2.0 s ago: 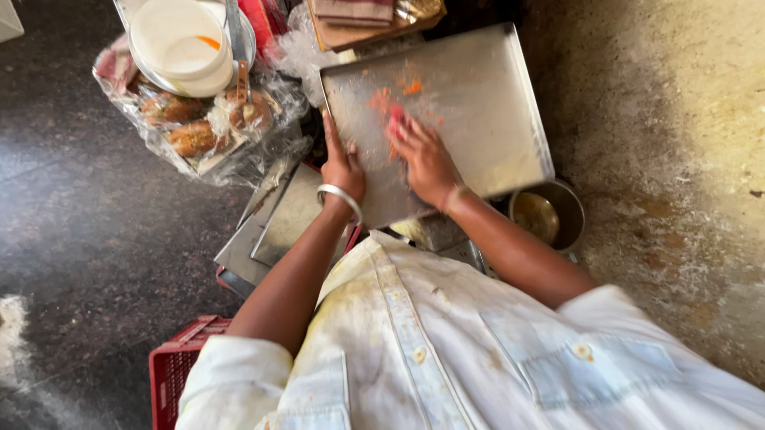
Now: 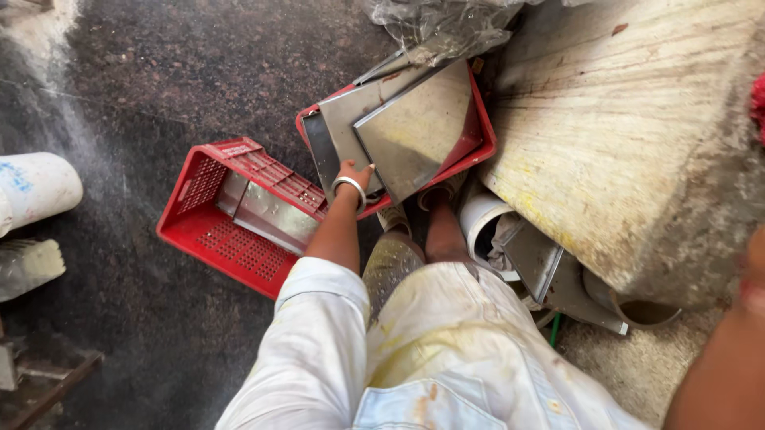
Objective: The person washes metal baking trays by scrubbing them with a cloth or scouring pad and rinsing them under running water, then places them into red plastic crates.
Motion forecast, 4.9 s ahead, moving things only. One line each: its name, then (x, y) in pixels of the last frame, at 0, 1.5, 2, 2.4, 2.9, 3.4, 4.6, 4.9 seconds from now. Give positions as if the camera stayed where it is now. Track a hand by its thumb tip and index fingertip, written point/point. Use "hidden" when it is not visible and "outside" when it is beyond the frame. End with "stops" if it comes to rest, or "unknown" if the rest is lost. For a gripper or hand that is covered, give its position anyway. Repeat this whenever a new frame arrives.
plain steel baking tray: (418, 127) (488, 153) (491, 157) (491, 161) (456, 177) (459, 171) (728, 203) (694, 171)
steel tray with brown stains: hidden (467, 154) (475, 152) (475, 157) (408, 127) (412, 151) (412, 151) hidden
left hand: (374, 164)/(351, 160) (460, 196)/(459, 196) (444, 198)/(444, 194) (446, 201)/(440, 198) (357, 138)/(352, 133) (353, 184)/(338, 176) outside outside

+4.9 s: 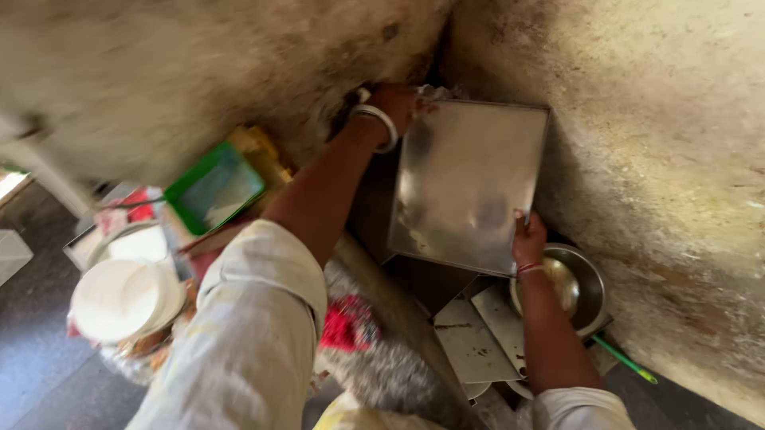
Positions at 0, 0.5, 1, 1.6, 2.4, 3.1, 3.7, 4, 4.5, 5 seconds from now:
plain steel baking tray: (469, 185) (459, 189) (437, 191) (439, 183) (428, 192) (419, 161) (440, 172) (478, 237) (430, 179) (466, 172)
left hand: (404, 120)/(390, 130) (398, 110)/(400, 111) (406, 114)/(409, 111) (419, 121)/(394, 126) (411, 121)/(410, 106) (407, 127)/(404, 115) (421, 111)/(412, 111) (422, 112)/(410, 120) (429, 102)/(404, 121) (420, 113)/(398, 122)
right hand: (516, 213)/(519, 223) (496, 219)/(495, 222) (481, 220)/(478, 224) (483, 209)/(479, 228) (482, 203)/(478, 220) (443, 139)/(471, 143) (440, 125)/(440, 133) (492, 235)/(497, 246) (468, 238)/(465, 234) (511, 218)/(508, 215)

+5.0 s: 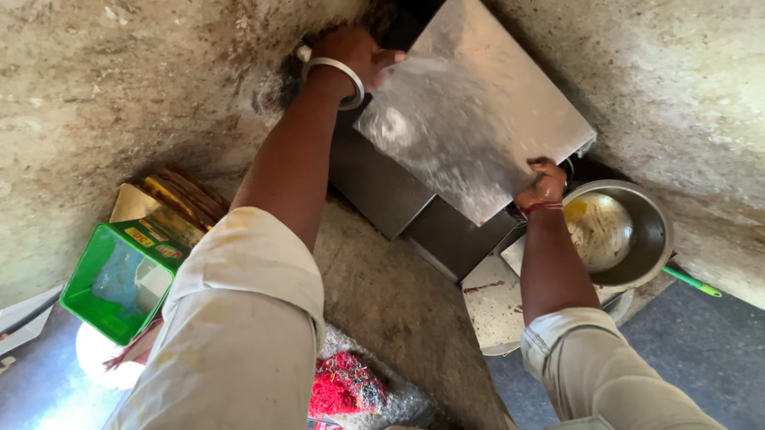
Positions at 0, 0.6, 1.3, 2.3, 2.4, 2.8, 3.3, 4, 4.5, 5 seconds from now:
red scouring cloth: (344, 386) (344, 386) (344, 386) (266, 369) (261, 371) (319, 390) (291, 349) (169, 307) (358, 345) (375, 229)
plain steel baking tray: (473, 110) (440, 156) (500, 253) (382, 427) (371, 389) outside (384, 416) (366, 405) (412, 377) (422, 374)
left hand: (394, 62)/(368, 79) (400, 51)/(370, 78) (429, 199)/(415, 173) (260, 375)/(237, 367) (250, 373)/(233, 366) (317, 402)/(314, 390) outside/(319, 409) (326, 422)/(287, 399) (341, 392)/(294, 378) (349, 380)/(297, 371)
right hand: (537, 162)/(532, 157) (509, 193)/(495, 187) (535, 294)/(548, 279) outside/(302, 423) (270, 427)/(277, 411) outside (292, 336)/(270, 339) (188, 299)/(166, 289) (378, 355)/(354, 338) (375, 253)/(374, 220)

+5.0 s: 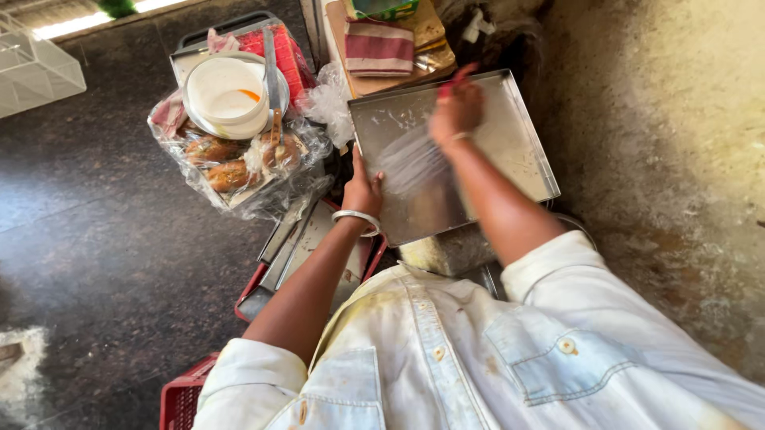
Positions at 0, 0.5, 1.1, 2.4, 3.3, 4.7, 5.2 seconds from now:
red scouring cloth: (455, 86) (419, 215) (377, 180) (450, 188) (409, 210) (527, 107) (575, 32)
plain steel baking tray: (452, 158) (460, 147) (439, 123) (462, 133) (462, 157) (455, 183) (508, 119)
left hand: (380, 174)/(354, 145) (390, 194)/(364, 157) (369, 142)/(355, 122) (376, 124)/(360, 93) (391, 129)/(371, 97) (377, 145)/(372, 147) (441, 109)/(438, 95)
right hand: (444, 104)/(458, 81) (444, 214)/(407, 208) (386, 199)/(387, 170) (463, 189)/(464, 185) (422, 233)/(419, 223) (539, 93)/(535, 101) (611, 32)/(586, 38)

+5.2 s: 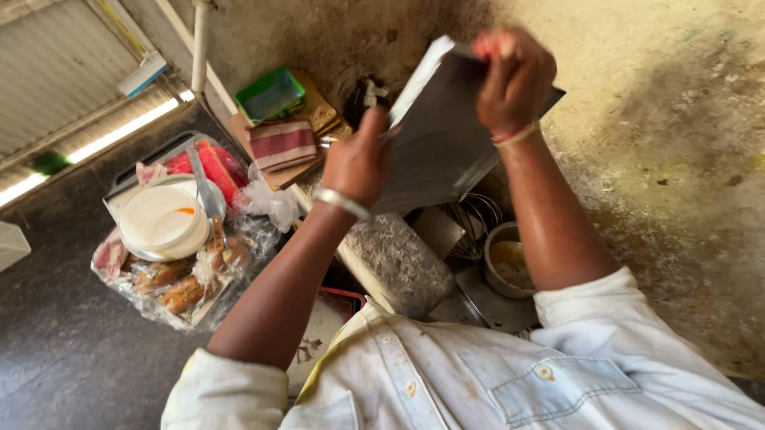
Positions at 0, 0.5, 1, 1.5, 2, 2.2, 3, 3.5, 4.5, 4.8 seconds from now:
red scouring cloth: (485, 48) (486, 159) (608, 37) (410, 91) (492, 120) (517, 129) (389, 227) (401, 205) (346, 165) (422, 202)
plain steel baking tray: (448, 131) (395, 176) (471, 134) (449, 182) (391, 151) (383, 96) (325, 223) (376, 187) (391, 195) (397, 200)
left hand: (390, 137)/(385, 126) (296, 194)/(294, 186) (254, 185)/(264, 122) (385, 165)/(381, 143) (312, 147)/(313, 141) (254, 115)/(264, 116) (281, 257)/(273, 246) (304, 225)/(308, 217) (317, 229)/(316, 219) (322, 219)/(326, 211)
right hand: (510, 42)/(495, 51) (530, 111)/(498, 114) (613, 29)/(591, 30) (442, 76)/(444, 89) (469, 171)/(464, 185) (495, 120)/(493, 132) (390, 244)/(383, 215) (401, 226)/(395, 204) (353, 179)/(355, 141) (417, 224)/(415, 192)

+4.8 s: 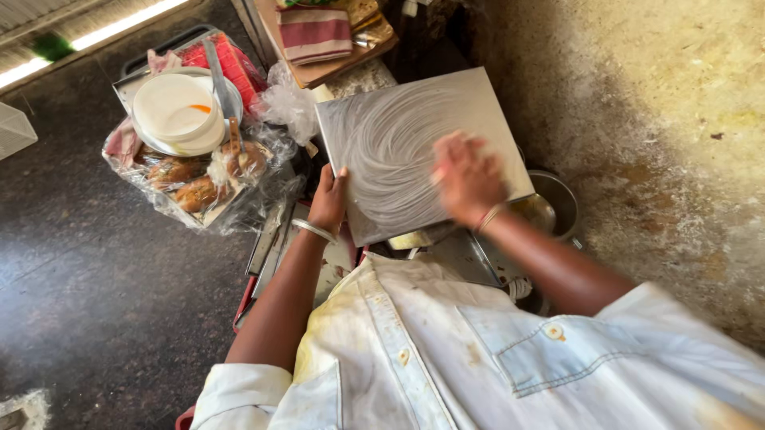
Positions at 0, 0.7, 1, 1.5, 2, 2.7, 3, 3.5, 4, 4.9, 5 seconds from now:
red scouring cloth: (446, 155) (464, 202) (530, 156) (448, 21) (329, 45) stops
plain steel baking tray: (421, 153) (431, 158) (437, 180) (452, 210) (496, 131) (509, 136) (496, 138) (489, 128) (524, 118) (478, 130) (473, 131)
left hand: (344, 169)/(347, 162) (368, 174)/(347, 166) (380, 194)/(345, 181) (396, 219)/(388, 216) (457, 170)/(455, 154) (472, 58)/(461, 63) (456, 61)/(450, 61) (463, 63)/(453, 61) (457, 64)/(446, 64) (460, 71)/(463, 65) (466, 69)/(463, 67)
right hand: (440, 177)/(440, 144) (454, 209)/(466, 179) (521, 154)/(536, 143) (431, 31)/(446, 11) (430, 136)/(466, 61) (570, 160)/(550, 167) (555, 161)/(535, 170) (548, 158)/(530, 163) (580, 145)/(559, 160) (535, 158)/(516, 161) (528, 160)/(509, 163)

